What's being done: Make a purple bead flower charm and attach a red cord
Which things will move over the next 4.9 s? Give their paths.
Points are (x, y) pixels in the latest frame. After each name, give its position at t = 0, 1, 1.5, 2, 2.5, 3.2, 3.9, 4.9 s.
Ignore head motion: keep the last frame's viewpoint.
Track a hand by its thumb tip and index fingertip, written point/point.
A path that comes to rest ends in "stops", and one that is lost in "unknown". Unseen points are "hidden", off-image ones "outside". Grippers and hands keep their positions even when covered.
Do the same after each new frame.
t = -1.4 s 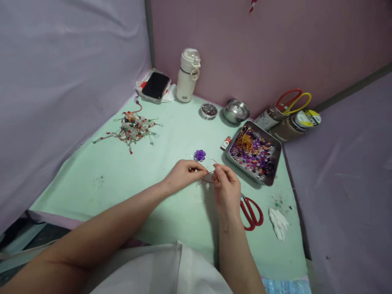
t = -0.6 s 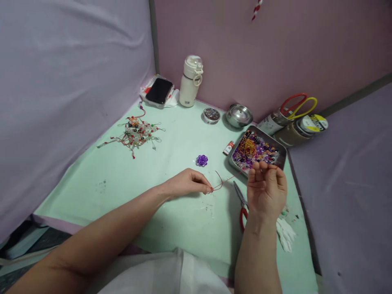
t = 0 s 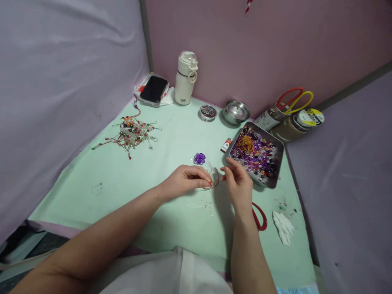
thin red cord: (214, 181) (207, 172) (206, 171) (205, 171) (207, 172) (207, 174) (206, 173) (221, 163)
left hand: (211, 185)/(211, 186) (207, 172)/(208, 171) (205, 168)/(205, 167) (201, 166)/(202, 166) (206, 175)/(207, 175) (204, 169)/(204, 170) (200, 166)/(201, 168) (185, 152)/(182, 153)
right hand: (225, 168)/(225, 160) (210, 174)/(209, 175) (209, 176)/(209, 178) (210, 175)/(210, 179) (209, 176)/(207, 172) (216, 174)/(215, 177) (214, 172)/(214, 162) (267, 178)/(259, 182)

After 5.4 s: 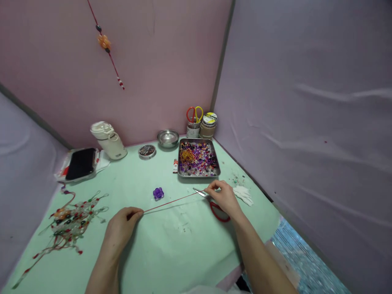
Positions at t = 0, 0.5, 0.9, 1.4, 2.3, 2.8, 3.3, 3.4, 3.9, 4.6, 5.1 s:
thin red cord: (173, 202) (173, 203) (172, 206) (159, 209) (157, 206) (158, 205) (154, 208) (151, 210) stops
dark round bead: hidden hidden hidden hidden hidden (208, 166) (186, 181) (179, 186) (182, 189) (179, 193) (178, 194)
left hand: (140, 212)/(141, 214) (141, 212)/(141, 215) (154, 207)/(154, 201) (183, 197)/(188, 195) (184, 201)/(186, 206) (183, 202)/(186, 206) (179, 200)/(182, 202) (176, 198)/(179, 200) stops
right hand: (207, 188)/(208, 192) (206, 188)/(206, 191) (196, 197)/(199, 201) (189, 202)/(192, 206) (199, 184)/(197, 186) (209, 165)/(209, 166) (187, 182)/(187, 178) (180, 188)/(179, 184) (181, 189)/(181, 187) (179, 194)/(180, 192) (179, 195)/(179, 193)

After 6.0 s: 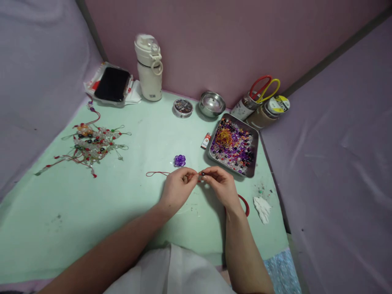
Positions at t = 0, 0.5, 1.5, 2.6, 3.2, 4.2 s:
thin red cord: (167, 173) (167, 173) (168, 174) (170, 175) (202, 175) (179, 178)
dark round bead: (202, 173) (201, 174) (202, 174) (201, 175) (189, 176) (164, 178)
left hand: (195, 176)/(197, 177) (196, 175)/(198, 177) (198, 176)/(199, 175) (201, 176)/(199, 174) (196, 177)/(200, 175) (179, 179)/(182, 172)
right hand: (203, 176)/(203, 173) (203, 177)/(203, 174) (202, 177)/(203, 174) (201, 177)/(201, 178) (244, 167)/(242, 168) (182, 180)/(180, 171)

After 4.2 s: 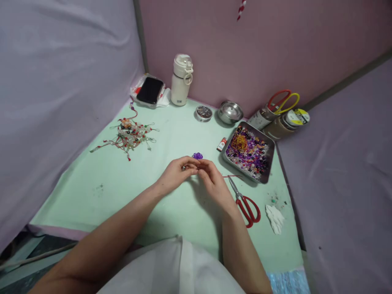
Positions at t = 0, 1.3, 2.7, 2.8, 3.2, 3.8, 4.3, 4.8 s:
thin red cord: (197, 169) (202, 173) (199, 169) (200, 169) (200, 174) stops
left hand: (198, 170)/(200, 165) (199, 174)/(203, 172) (195, 166)/(195, 168) (194, 168)/(195, 169) (195, 175)/(198, 177) (197, 174)/(202, 176) (198, 173)/(204, 174) (200, 173)/(205, 172)
right hand: (201, 171)/(199, 163) (205, 173)/(204, 175) (202, 174)/(199, 176) (203, 175)/(199, 176) (203, 173)/(200, 174) (203, 173)/(203, 178) stops

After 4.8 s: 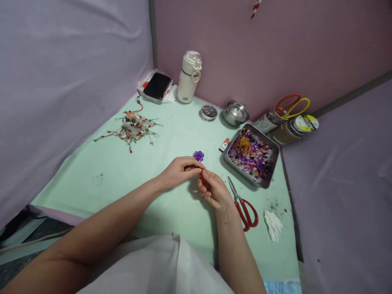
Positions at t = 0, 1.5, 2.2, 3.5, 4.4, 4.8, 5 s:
thin red cord: (202, 171) (199, 180) (196, 176) (199, 171) (188, 168) (187, 170) (193, 168)
left hand: (200, 170)/(205, 171) (197, 175)/(195, 177) (200, 166)/(199, 167) (199, 165)/(199, 167) (194, 158)/(194, 161) stops
right hand: (202, 170)/(200, 176) (211, 168)/(213, 167) (204, 175)/(205, 178) (206, 171)/(203, 168) (176, 206)/(164, 203) (179, 207)/(169, 206) (190, 181)/(186, 182)

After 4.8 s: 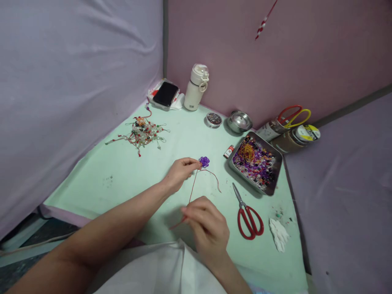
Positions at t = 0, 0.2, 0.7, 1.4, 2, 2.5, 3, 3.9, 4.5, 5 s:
thin red cord: (196, 174) (200, 172) (203, 170) (203, 172) (209, 172) (215, 181) (215, 180) (204, 179) (205, 180) (206, 177)
left hand: (202, 163)/(202, 165) (203, 164)/(201, 165) (202, 164)/(202, 165) (202, 168)/(205, 168) (207, 176)/(210, 177) (211, 190)/(212, 191) (212, 185)/(214, 187) (208, 173)/(210, 170) stops
right hand: (190, 210)/(182, 208) (198, 185)/(194, 186) (200, 176)/(198, 180) (202, 173)/(203, 173) (211, 172)/(209, 172) (261, 159)/(258, 159) (225, 163)/(224, 163) (216, 166)/(214, 162) (220, 165)/(217, 163) (211, 169)/(211, 169)

